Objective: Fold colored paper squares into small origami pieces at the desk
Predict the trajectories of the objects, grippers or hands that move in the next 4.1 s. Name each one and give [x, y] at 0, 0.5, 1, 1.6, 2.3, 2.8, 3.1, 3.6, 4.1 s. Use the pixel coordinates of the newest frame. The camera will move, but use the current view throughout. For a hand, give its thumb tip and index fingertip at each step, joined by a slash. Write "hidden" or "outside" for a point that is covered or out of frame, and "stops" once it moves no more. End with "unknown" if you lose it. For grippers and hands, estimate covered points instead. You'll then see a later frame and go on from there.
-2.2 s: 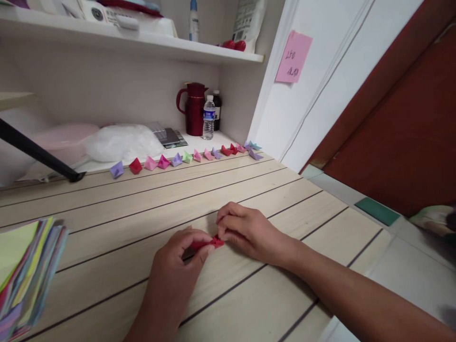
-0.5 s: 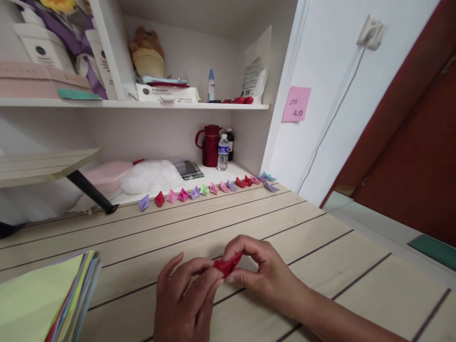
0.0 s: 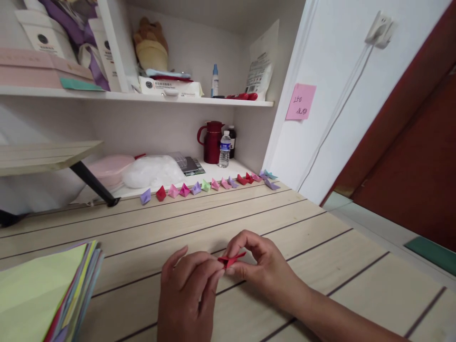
red origami paper boat: [228, 260] [220, 263] [217, 261] [217, 259] [217, 261] [221, 261] [220, 259] [218, 264] [218, 265]
left hand: [214, 271]/[223, 270] [214, 266]/[207, 248] [221, 265]/[217, 264] [224, 265]/[222, 267] [221, 265]/[219, 264] [223, 263]/[221, 265] [225, 264]/[220, 260] [230, 268]/[222, 254] [221, 272]/[220, 254]
right hand: [224, 269]/[232, 260] [224, 271]/[236, 258] [222, 271]/[233, 258] [226, 263]/[218, 250] [225, 268]/[226, 265] [225, 269]/[225, 248] [225, 270]/[224, 245] [232, 267]/[231, 262] [230, 267]/[229, 262]

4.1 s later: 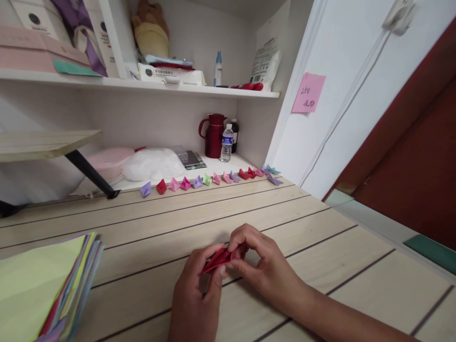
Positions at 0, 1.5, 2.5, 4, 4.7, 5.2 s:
red origami paper boat: [219, 258] [220, 256] [222, 250] [219, 259] stops
left hand: [223, 266]/[221, 248] [222, 257]/[218, 253] [213, 248]/[214, 242] [219, 262]/[219, 259] [219, 261]/[217, 259] [218, 256]/[216, 259]
right hand: [232, 261]/[232, 256] [228, 262]/[228, 237] [228, 250]/[240, 258] [220, 271]/[218, 285] [227, 254]/[229, 288] [221, 267]/[226, 271]

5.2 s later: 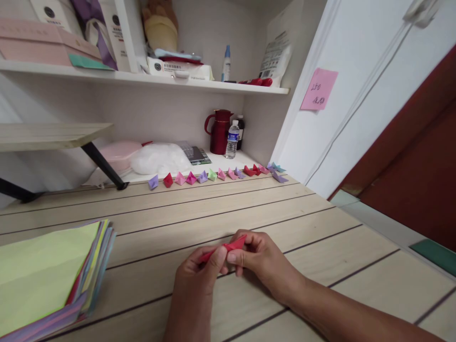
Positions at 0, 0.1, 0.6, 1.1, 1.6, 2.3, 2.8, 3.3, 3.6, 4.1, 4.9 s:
red origami paper boat: [224, 249] [226, 239] [226, 246] [237, 232] [252, 271] [234, 245] [225, 247] [228, 245] [227, 245] [225, 244] [226, 242]
left hand: [225, 245]/[222, 249] [214, 238]/[217, 239] [228, 247]/[224, 250] [203, 231]/[221, 235] [246, 268]/[251, 264] [232, 263]/[228, 257] [234, 248]/[231, 255] [234, 249]/[230, 258] [233, 248]/[229, 259] [231, 247]/[228, 260] [218, 237]/[223, 248]
right hand: [228, 255]/[232, 259] [232, 242]/[234, 249] [227, 253]/[231, 257] [241, 229]/[237, 243] [248, 256]/[243, 275] [239, 231]/[244, 239] [239, 231]/[238, 247] [233, 250]/[233, 256] [235, 242]/[232, 254] [237, 242]/[236, 247] [238, 229]/[235, 247]

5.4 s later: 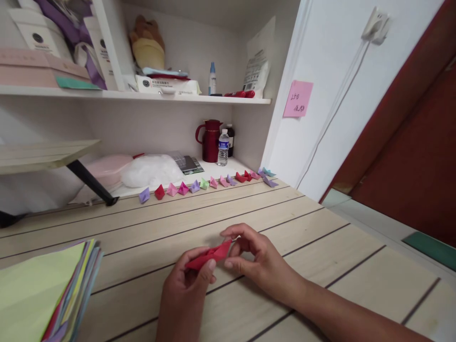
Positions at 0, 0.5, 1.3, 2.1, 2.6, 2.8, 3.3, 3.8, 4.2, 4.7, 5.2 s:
red origami paper boat: [212, 255] [218, 259] [219, 255] [214, 255] [211, 258] [216, 260] [216, 258] [222, 263] [223, 255] [224, 268] [224, 272]
left hand: [216, 257]/[208, 252] [221, 260]/[217, 256] [217, 254]/[217, 250] [202, 251]/[212, 252] [205, 252]/[213, 254] [210, 253]/[217, 254] [212, 254]/[218, 252] [223, 264]/[225, 253] [205, 254]/[212, 249] [214, 266]/[218, 262] [216, 264]/[213, 262]
right hand: [223, 264]/[222, 238] [228, 265]/[229, 260] [228, 260]/[219, 241] [229, 261]/[227, 252] [230, 261]/[218, 264] [231, 262]/[224, 270] [226, 263]/[225, 261] [227, 266]/[223, 268] [232, 249]/[230, 257] [227, 262]/[227, 268] [225, 267]/[227, 272]

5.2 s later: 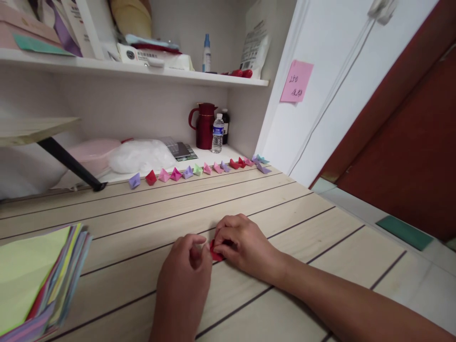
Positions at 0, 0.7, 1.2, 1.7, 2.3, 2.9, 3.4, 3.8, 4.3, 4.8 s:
left hand: [207, 245]/[204, 244] [192, 238]/[202, 232] [200, 255]/[216, 248] [209, 259]/[212, 266] [197, 257]/[209, 261] [201, 263]/[212, 270] [203, 265]/[212, 277] [202, 268]/[212, 276] [200, 266]/[214, 268] [202, 262]/[216, 269]
right hand: [216, 247]/[218, 252] [217, 244]/[218, 249] [223, 242]/[222, 246] [222, 248]/[222, 252] [230, 219]/[227, 217] [226, 237]/[224, 238] [226, 251]/[221, 248] [229, 246]/[222, 250] [231, 247]/[227, 257] [228, 239]/[222, 245]

